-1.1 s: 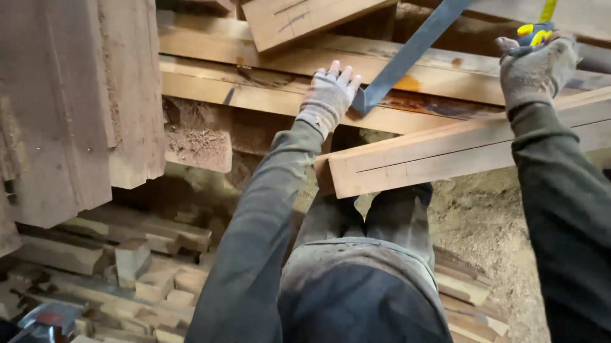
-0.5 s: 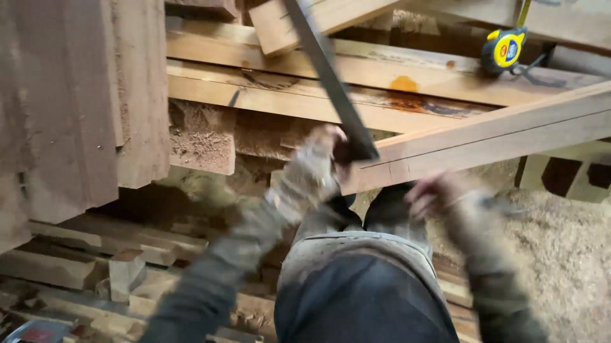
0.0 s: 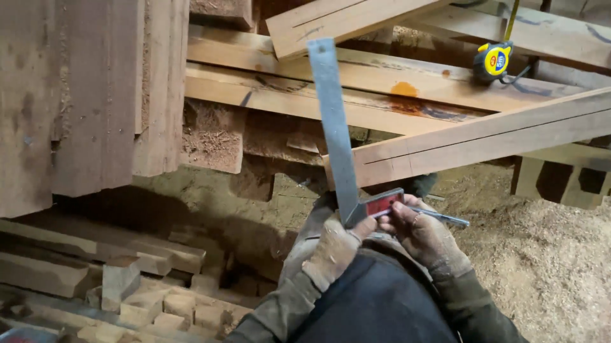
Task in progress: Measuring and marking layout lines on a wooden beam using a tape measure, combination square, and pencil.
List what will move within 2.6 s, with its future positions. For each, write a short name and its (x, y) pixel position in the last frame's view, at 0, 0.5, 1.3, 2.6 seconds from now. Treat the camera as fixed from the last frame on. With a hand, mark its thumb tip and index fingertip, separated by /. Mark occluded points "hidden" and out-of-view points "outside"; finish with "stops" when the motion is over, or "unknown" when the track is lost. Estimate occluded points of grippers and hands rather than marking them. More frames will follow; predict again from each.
dark gray pencil: (434, 214) (427, 198) (431, 188) (380, 181)
left hand: (385, 221)/(371, 203) (367, 191)/(361, 194) stops
right hand: (394, 204)/(392, 199) (395, 188)/(396, 187) (399, 179)/(398, 183) (373, 196)/(367, 189)

